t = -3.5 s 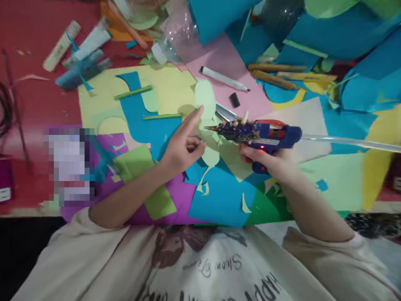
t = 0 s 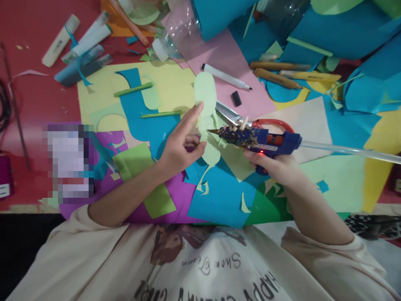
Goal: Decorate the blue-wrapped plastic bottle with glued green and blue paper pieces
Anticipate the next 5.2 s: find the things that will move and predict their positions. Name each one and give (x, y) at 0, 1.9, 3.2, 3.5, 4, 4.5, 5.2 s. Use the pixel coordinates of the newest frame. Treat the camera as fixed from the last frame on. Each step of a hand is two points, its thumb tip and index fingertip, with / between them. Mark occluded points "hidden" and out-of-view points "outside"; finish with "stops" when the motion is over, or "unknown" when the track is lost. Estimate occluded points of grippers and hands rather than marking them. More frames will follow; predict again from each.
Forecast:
dark blue hot glue gun: (266, 140) (331, 133) stops
blue-wrapped plastic bottle: (214, 13) (214, 13) (300, 135) (295, 159) (282, 164) (280, 164) (275, 164)
long light green propeller-shaped paper cutout: (207, 120) (204, 120) (204, 123) (206, 129) (212, 134) (212, 136) (213, 137)
left hand: (207, 143)/(205, 104) (202, 141)/(200, 99) (202, 140)/(201, 102) (200, 147)/(210, 107) (199, 153)/(217, 115) (202, 154)/(220, 117) (201, 156)/(224, 121)
right hand: (240, 153)/(254, 161) (380, 40)/(355, 52) (283, 152)/(296, 109) (284, 183)/(296, 136) (276, 186)/(287, 144) (273, 184)/(284, 148) (269, 177)/(280, 148)

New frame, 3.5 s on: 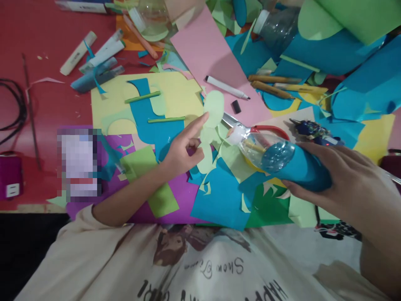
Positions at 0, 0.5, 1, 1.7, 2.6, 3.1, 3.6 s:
blue-wrapped plastic bottle: (289, 161) (279, 165) (276, 166) (272, 165) (267, 165) (259, 169) (250, 171)
long light green propeller-shaped paper cutout: (210, 134) (215, 138) (216, 140) (216, 141) (216, 141) (216, 132) (214, 132)
left hand: (203, 149)/(213, 114) (203, 155)/(220, 121) (205, 156)/(223, 123) (204, 158)/(226, 126) (206, 160)/(229, 129) (205, 149)/(221, 128) (208, 146)/(214, 135)
right hand: (280, 183)/(290, 140) (274, 186)/(282, 148) (271, 184)/(280, 151) (267, 178)/(276, 151) (266, 178)/(273, 152) (254, 187)/(267, 156) (245, 187)/(253, 163)

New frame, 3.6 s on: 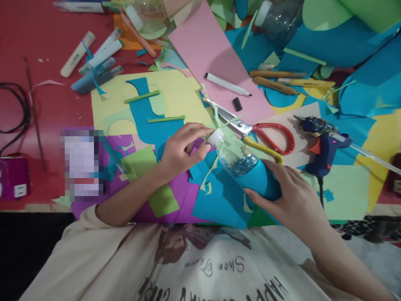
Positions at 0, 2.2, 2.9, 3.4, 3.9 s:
right hand: (246, 187)/(255, 162) (241, 192)/(257, 165) (240, 192)/(256, 163) (248, 190)/(266, 159) (248, 189)/(264, 157)

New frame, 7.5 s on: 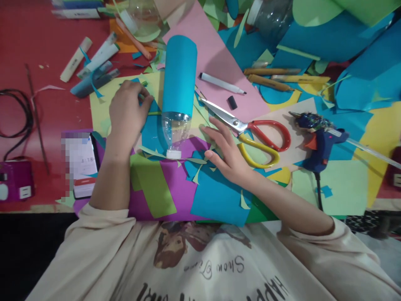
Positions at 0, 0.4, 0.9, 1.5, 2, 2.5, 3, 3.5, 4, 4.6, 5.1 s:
small rounded light green paper piece: (144, 97) (219, 137) (224, 133) (213, 135) (211, 136) (209, 140) (208, 141) (211, 143) (207, 141) (212, 142) (213, 141)
left hand: (149, 101)/(145, 98) (210, 148)/(208, 151) (200, 149)/(190, 149) (215, 147)/(212, 119) (204, 140)/(208, 134) (204, 141)/(208, 137) (210, 139)/(208, 138) (216, 147)/(209, 140) (214, 138)/(202, 146) (220, 147)/(208, 146) (219, 145)/(198, 157)
right hand: (205, 154)/(197, 131) (223, 136)/(212, 144) (217, 140)/(218, 125) (211, 140)/(215, 131) (212, 141)/(216, 132) (213, 142)/(216, 137) (215, 140)/(214, 137) (211, 142)/(215, 142) (207, 147)/(219, 148) (215, 139)/(223, 147) (216, 138)/(226, 149)

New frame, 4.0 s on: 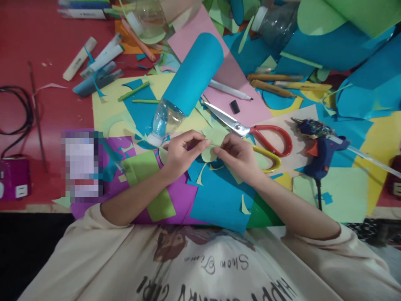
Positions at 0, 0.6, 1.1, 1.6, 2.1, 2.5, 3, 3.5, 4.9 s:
left hand: (216, 142)/(204, 149) (222, 152)/(210, 149) (222, 149)/(199, 160) (220, 148)/(200, 159) (215, 145)/(198, 157) (218, 145)/(196, 157) (211, 145)/(201, 146) (222, 157)/(209, 153) (212, 141)/(194, 152)
right hand: (209, 150)/(221, 152) (218, 143)/(225, 151) (219, 142)/(228, 153) (217, 144)/(228, 154) (215, 146)/(224, 155) (213, 147)/(225, 155) (221, 141)/(228, 151) (209, 161)/(213, 148) (210, 155)/(222, 140)

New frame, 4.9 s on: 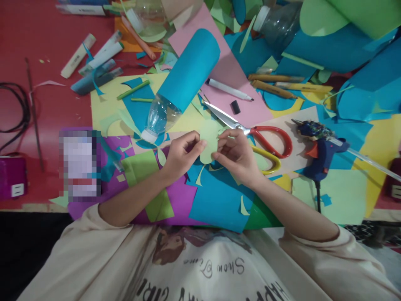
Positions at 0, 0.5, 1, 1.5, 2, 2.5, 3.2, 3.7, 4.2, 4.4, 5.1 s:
small rounded light green paper piece: (209, 141) (213, 140) (211, 142) (214, 147) (217, 146) (216, 147) (215, 148) (214, 147) (214, 148) (214, 148) (217, 148)
left hand: (212, 141)/(193, 152) (205, 143)/(209, 139) (212, 143)/(203, 139) (214, 150)/(208, 140) (216, 148)/(198, 158) (214, 149)/(196, 161) (214, 150)/(196, 162) (217, 147)/(198, 165) (213, 149)/(196, 162) (213, 149)/(194, 161) (216, 148)/(199, 162)
right hand: (210, 155)/(222, 141) (217, 145)/(220, 137) (220, 146)/(219, 143) (220, 142)/(224, 143) (222, 141)/(227, 144) (223, 139)/(228, 146) (216, 146)/(224, 151) (212, 149)/(225, 156) (216, 145)/(224, 159) (213, 148)/(222, 158) (219, 145)/(223, 150)

